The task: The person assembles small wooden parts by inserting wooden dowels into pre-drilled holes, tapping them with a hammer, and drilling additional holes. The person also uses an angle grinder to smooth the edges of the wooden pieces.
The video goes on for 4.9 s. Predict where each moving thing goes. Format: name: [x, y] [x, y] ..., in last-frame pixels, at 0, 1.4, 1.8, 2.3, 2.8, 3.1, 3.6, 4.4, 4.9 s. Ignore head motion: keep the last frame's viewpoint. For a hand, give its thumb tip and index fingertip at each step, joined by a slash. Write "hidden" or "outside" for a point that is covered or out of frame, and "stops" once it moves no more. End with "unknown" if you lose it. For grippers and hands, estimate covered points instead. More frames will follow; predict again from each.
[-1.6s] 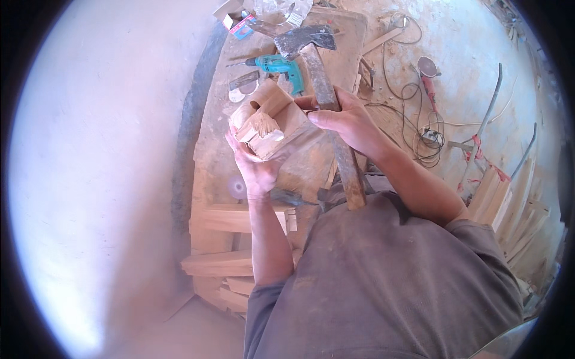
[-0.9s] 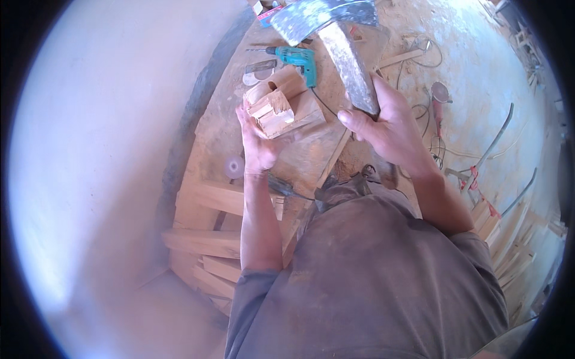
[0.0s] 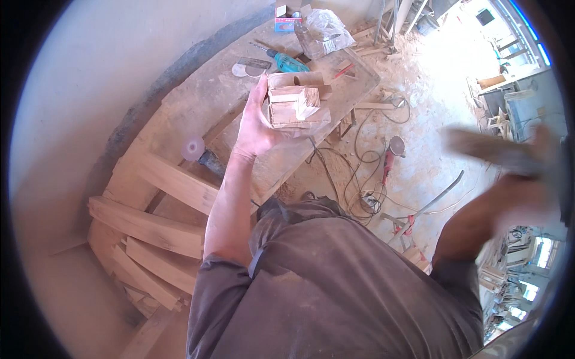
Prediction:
hammer with wooden handle: [512, 157] [382, 148] [353, 148] [326, 118] [328, 128] stops
stacked pair of curved wooden pieces: [296, 103] [316, 146] [307, 170] [306, 168] [309, 161] [256, 126] [254, 140] [256, 143] [270, 150]
teal electric drill: [287, 63] [287, 63] [287, 63] [287, 63] [287, 63] [287, 63] [287, 63] [297, 75] [355, 134]
left hand: [303, 135]/[271, 75] [314, 167]/[284, 119] [311, 193]/[280, 148] [315, 192]/[283, 145] [316, 186]/[287, 144] [269, 161]/[253, 141] [266, 160]/[262, 144] [265, 128]/[256, 117] [260, 123]/[242, 108]
right hand: [525, 131]/[529, 118] [373, 173]/[374, 166] [346, 148]/[349, 158] [326, 157]/[324, 158] [317, 152]/[297, 151] [274, 125]/[264, 130] [307, 160]/[308, 162] [301, 88]/[302, 88] [354, 162]/[352, 148]

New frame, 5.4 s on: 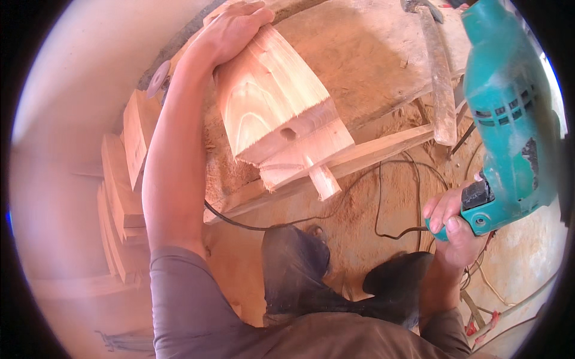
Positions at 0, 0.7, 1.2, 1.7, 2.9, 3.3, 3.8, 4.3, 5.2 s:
stacked pair of curved wooden pieces: [270, 94] [272, 81] stops
teal electric drill: [508, 121] [401, 271] [391, 281] [370, 276] [362, 320] [378, 353] [377, 337] [381, 278] [371, 277]
left hand: [266, 13]/[257, 5] [284, 18]/[258, 16] [278, 22]/[260, 17] [277, 22]/[260, 15] [284, 17]/[269, 12] [289, 19]/[272, 18] [289, 22]/[274, 15] [286, 18]/[270, 14] [281, 21]/[271, 15]
right hand: [453, 217]/[457, 208] [383, 302]/[396, 294] [372, 309]/[384, 301] [345, 306]/[356, 291] [353, 342]/[359, 333] outside/[379, 351] [370, 348]/[378, 337] [369, 303]/[373, 298] [361, 300]/[366, 295]

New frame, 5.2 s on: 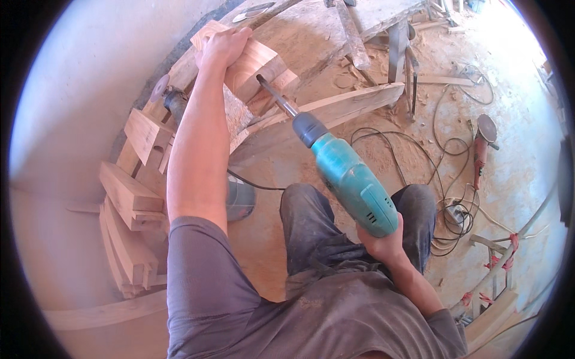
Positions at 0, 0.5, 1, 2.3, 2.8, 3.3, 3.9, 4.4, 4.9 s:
teal electric drill: [352, 181] [342, 187] [361, 174] [376, 166] [363, 170] [355, 175] [362, 180] [364, 179] [372, 161]
left hand: [246, 34]/[239, 33] [246, 33]/[237, 31] [249, 32]/[238, 30] [256, 29]/[245, 30] [256, 29]/[245, 32] [257, 28]/[245, 33] [254, 27]/[243, 32] [253, 29]/[244, 30] [251, 31]/[242, 29]
right hand: [358, 224]/[360, 216] [354, 225]/[361, 212] [379, 234]/[377, 214] [390, 243]/[396, 229] [375, 241]/[378, 229] [362, 225]/[363, 219] [374, 227]/[374, 214] [378, 223]/[380, 206] [411, 212]/[413, 192]

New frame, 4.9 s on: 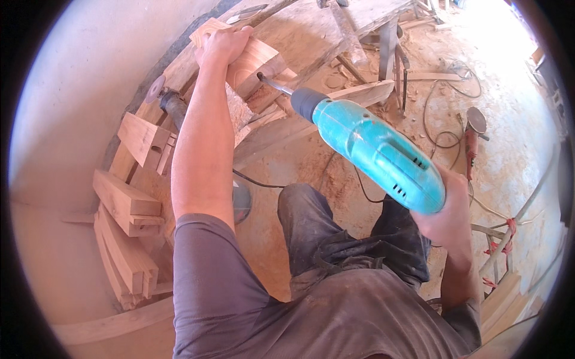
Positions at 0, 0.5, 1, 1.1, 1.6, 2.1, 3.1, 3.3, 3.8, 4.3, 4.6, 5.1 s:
teal electric drill: [375, 151] [395, 120] [374, 159] [368, 167] [371, 165] [379, 150] [362, 166] [377, 159] [367, 165] [372, 170] [370, 164] [423, 182]
right hand: [416, 197]/[416, 178] [447, 167]/[447, 143] [386, 210]/[387, 201] [375, 217]/[376, 208] [383, 225]/[383, 210] [390, 212]/[391, 203] [353, 237]/[354, 229] [361, 237]/[362, 230] [357, 224]/[360, 222] [369, 228]/[371, 220] [372, 225]/[375, 217] [406, 252]/[412, 216]

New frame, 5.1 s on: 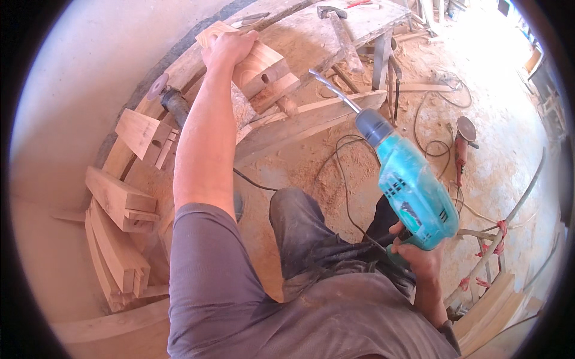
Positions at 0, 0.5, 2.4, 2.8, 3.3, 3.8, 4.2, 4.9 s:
stacked pair of curved wooden pieces: [252, 62] [252, 68] [238, 71] [235, 71] [242, 70] [240, 69] [236, 67] [235, 77]
teal electric drill: [413, 187] [386, 52] [289, 3] stops
small flat wooden dowel: [369, 7] [369, 7] [345, 5] [325, 48] [278, 92] [274, 91] [277, 92] [286, 37]
left hand: [254, 35]/[243, 38] [247, 43]/[235, 42] [247, 78]/[228, 63] [251, 64]/[227, 57] [257, 49]/[231, 46] [257, 49]/[232, 46] [257, 52]/[232, 49] [253, 64]/[231, 62]
right hand: [401, 247]/[404, 214] [391, 113]/[378, 91] [353, 12]/[351, 15] [333, 71]/[329, 79] [272, 113]/[280, 121] [273, 109]/[282, 117] [273, 113]/[285, 120] [280, 68]/[295, 72]

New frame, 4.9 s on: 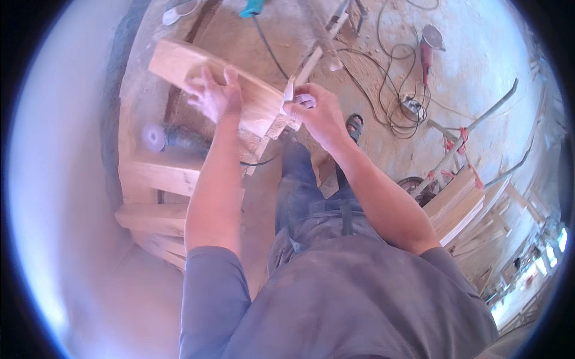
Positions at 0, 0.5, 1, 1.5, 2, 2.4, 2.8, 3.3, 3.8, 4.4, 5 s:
stacked pair of curved wooden pieces: [222, 88] [218, 77] stops
small flat wooden dowel: [288, 92] [246, 89] [246, 89] [246, 89] [246, 89] [246, 89] [250, 92] [250, 92] [250, 95] [250, 98] [248, 99]
gray angle grinder with sanding disc: [186, 141] [191, 135] [205, 151] [363, 128] [373, 111] [357, 100] [343, 89] [338, 88] [308, 97] [303, 99] [298, 99]
left hand: [233, 70]/[204, 70] [211, 126]/[189, 136] [208, 141]/[204, 134] [373, 105]/[379, 100] [352, 80]/[385, 91] [277, 96]/[243, 97] [256, 103]/[248, 96] [260, 105]/[242, 94] [264, 103]/[231, 94] stops
right hand: [285, 107]/[291, 94] [293, 104]/[307, 90] [260, 188]/[263, 159] [379, 168]/[355, 145] [383, 150]/[371, 129] [376, 136]/[367, 125] [356, 136]/[355, 130] [356, 135]/[356, 125] [341, 140]/[342, 127] stops

